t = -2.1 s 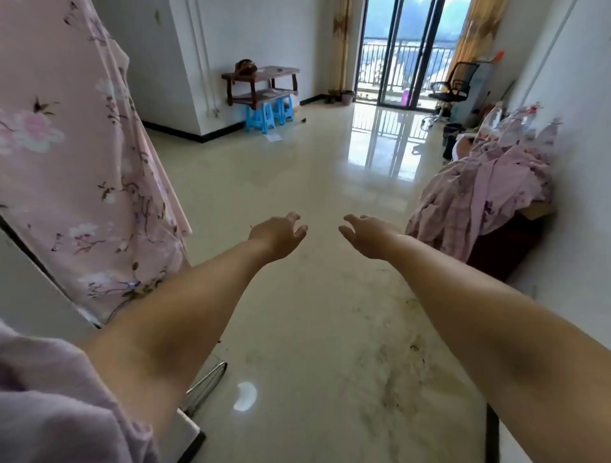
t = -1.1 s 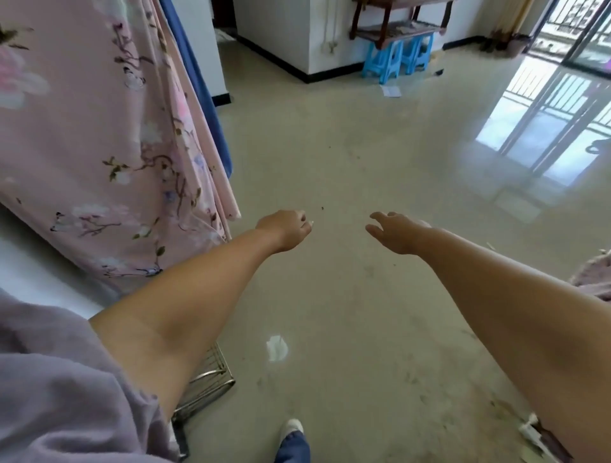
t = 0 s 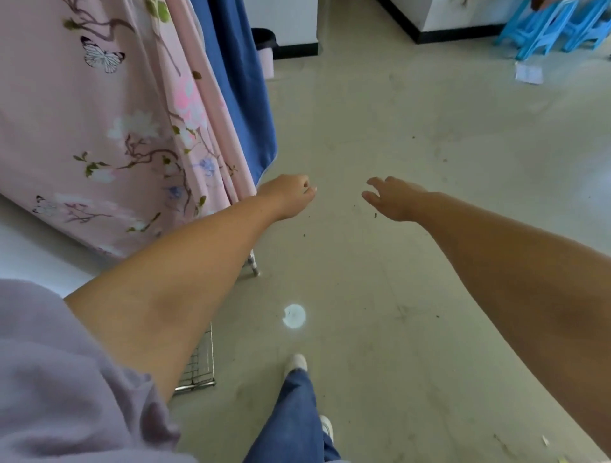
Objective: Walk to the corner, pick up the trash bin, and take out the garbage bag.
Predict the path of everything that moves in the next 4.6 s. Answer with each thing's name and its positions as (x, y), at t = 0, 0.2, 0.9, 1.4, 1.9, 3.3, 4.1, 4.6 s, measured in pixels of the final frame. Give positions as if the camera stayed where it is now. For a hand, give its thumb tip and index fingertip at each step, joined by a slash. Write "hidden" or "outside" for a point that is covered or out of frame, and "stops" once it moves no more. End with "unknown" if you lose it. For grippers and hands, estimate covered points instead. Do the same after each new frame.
left hand: (310, 185)/(301, 192) (309, 151)/(301, 159) (306, 65)/(300, 76) (298, 18)/(291, 26) outside outside (245, 45)/(240, 49) (242, 44)/(247, 53)
right hand: (364, 190)/(369, 180) (357, 155)/(362, 148) (338, 61)/(339, 61) (325, 14)/(325, 16) outside outside (271, 36)/(273, 41) (274, 35)/(272, 43)

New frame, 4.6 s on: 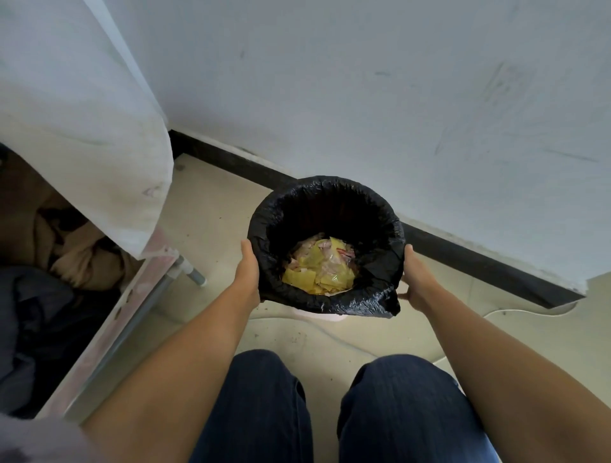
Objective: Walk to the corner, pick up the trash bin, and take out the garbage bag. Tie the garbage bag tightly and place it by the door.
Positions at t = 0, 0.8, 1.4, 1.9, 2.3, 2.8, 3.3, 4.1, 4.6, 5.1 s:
black garbage bag: (326, 246) (325, 245) (328, 247) (333, 243) (326, 254) (324, 254) (323, 207) (530, 199) (465, 322) (505, 339)
left hand: (245, 240)/(266, 257) (234, 242)/(232, 240) (241, 207)/(243, 208) (284, 182)/(291, 184) (325, 162)/(323, 188) (279, 178)/(289, 190) (272, 258)/(270, 253) (258, 253)/(253, 235) (325, 241)/(318, 201) (517, 264)/(512, 260)
right hand: (406, 242)/(386, 251) (420, 239)/(414, 237) (420, 204)/(423, 205) (376, 175)/(367, 167) (298, 205)/(301, 200) (319, 198)/(333, 209) (369, 56)/(351, 68) outside (514, 249)/(501, 246) (566, 276)/(560, 256)

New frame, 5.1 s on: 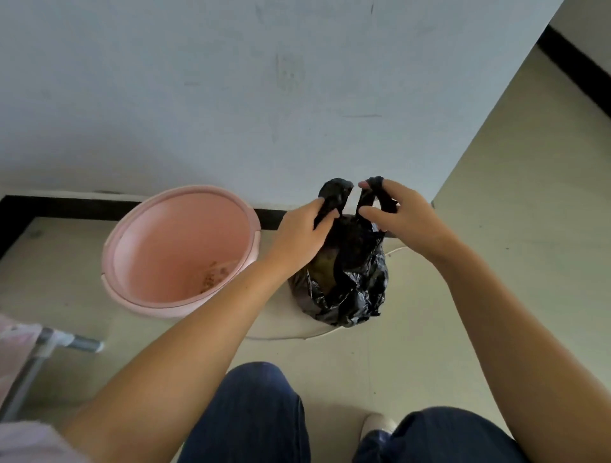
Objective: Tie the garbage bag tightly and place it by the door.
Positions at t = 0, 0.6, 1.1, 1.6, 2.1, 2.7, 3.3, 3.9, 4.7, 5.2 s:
black garbage bag: (343, 272) (340, 271) (340, 279) (343, 281) (340, 291) (339, 288) (331, 302) (337, 287) (327, 288) (363, 201)
left hand: (333, 211)/(334, 209) (343, 207)/(349, 202) (336, 233)/(346, 218) (356, 246)/(348, 227) (336, 224)/(352, 256) (289, 256)/(297, 253) (256, 303)/(260, 296) (324, 250)/(324, 259) (331, 245)/(331, 251) (343, 113)/(342, 123)
right hand: (363, 206)/(359, 194) (351, 216)/(344, 198) (349, 212)/(335, 225) (348, 216)/(343, 236) (352, 238)/(349, 226) (400, 242)/(389, 251) (428, 290)/(423, 295) (380, 220)/(384, 223) (342, 243)/(340, 236) (392, 113)/(380, 117)

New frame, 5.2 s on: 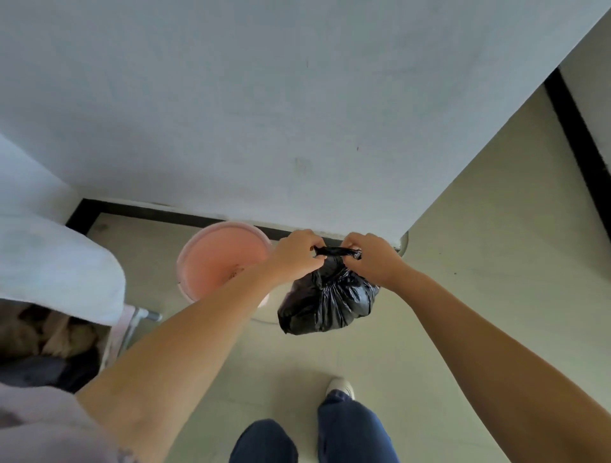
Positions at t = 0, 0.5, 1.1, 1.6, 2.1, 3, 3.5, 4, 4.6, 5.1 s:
black garbage bag: (327, 297) (278, 352) outside hidden hidden hidden hidden hidden hidden hidden
left hand: (324, 255)/(324, 256) (234, 298)/(227, 319) unknown
right hand: (346, 256)/(342, 252) (290, 299)/(283, 278) unknown

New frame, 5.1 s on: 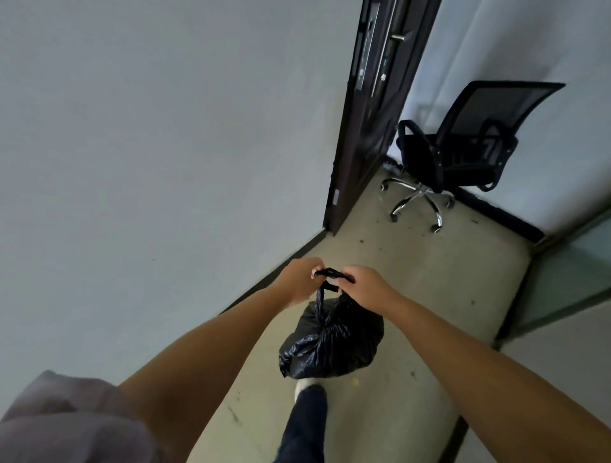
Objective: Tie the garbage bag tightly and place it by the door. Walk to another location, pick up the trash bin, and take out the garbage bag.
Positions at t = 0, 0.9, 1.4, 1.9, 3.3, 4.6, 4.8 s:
black garbage bag: (332, 336) (335, 238) (325, 254) (324, 260) (324, 229) hidden hidden
left hand: (322, 273)/(322, 275) (317, 207)/(318, 201) (290, 212)/(295, 199) (290, 213)/(298, 199) (191, 220)/(182, 214) unknown
right hand: (337, 277)/(343, 293) (339, 212)/(340, 214) (331, 231)/(332, 233) (332, 241)/(334, 242) (241, 197)/(229, 185) unknown

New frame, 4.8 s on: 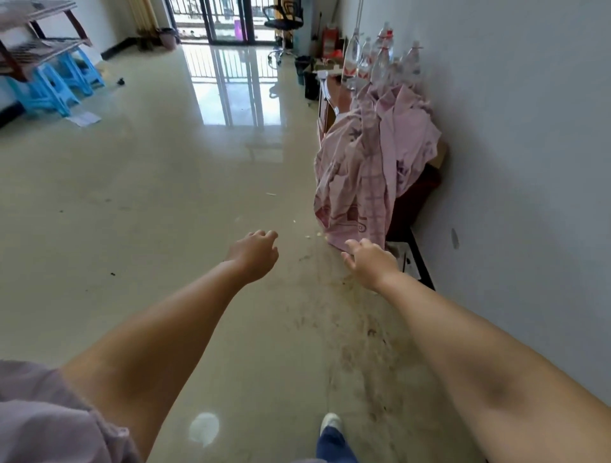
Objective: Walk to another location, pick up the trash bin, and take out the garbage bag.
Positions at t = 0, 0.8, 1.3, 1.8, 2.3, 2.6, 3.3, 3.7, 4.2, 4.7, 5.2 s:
left hand: (274, 244)/(274, 232) (245, 115)/(242, 117) (251, 72)/(248, 75) (255, 45)/(253, 48) (265, 30)/(263, 33) (268, 20)/(266, 23) (268, 13)/(267, 16) (270, 6)/(269, 9) (273, 6)/(272, 9) (288, 14)/(288, 18) (297, 36)/(297, 40)
right hand: (344, 251)/(347, 241) (276, 119)/(281, 125) (276, 78)/(280, 83) (274, 50)/(278, 55) (281, 34)/(284, 39) (284, 24)/(287, 28) (281, 16)/(284, 20) (283, 9)/(285, 13) (284, 10)/(286, 14) (295, 21)/(296, 25) (299, 43)/(298, 46)

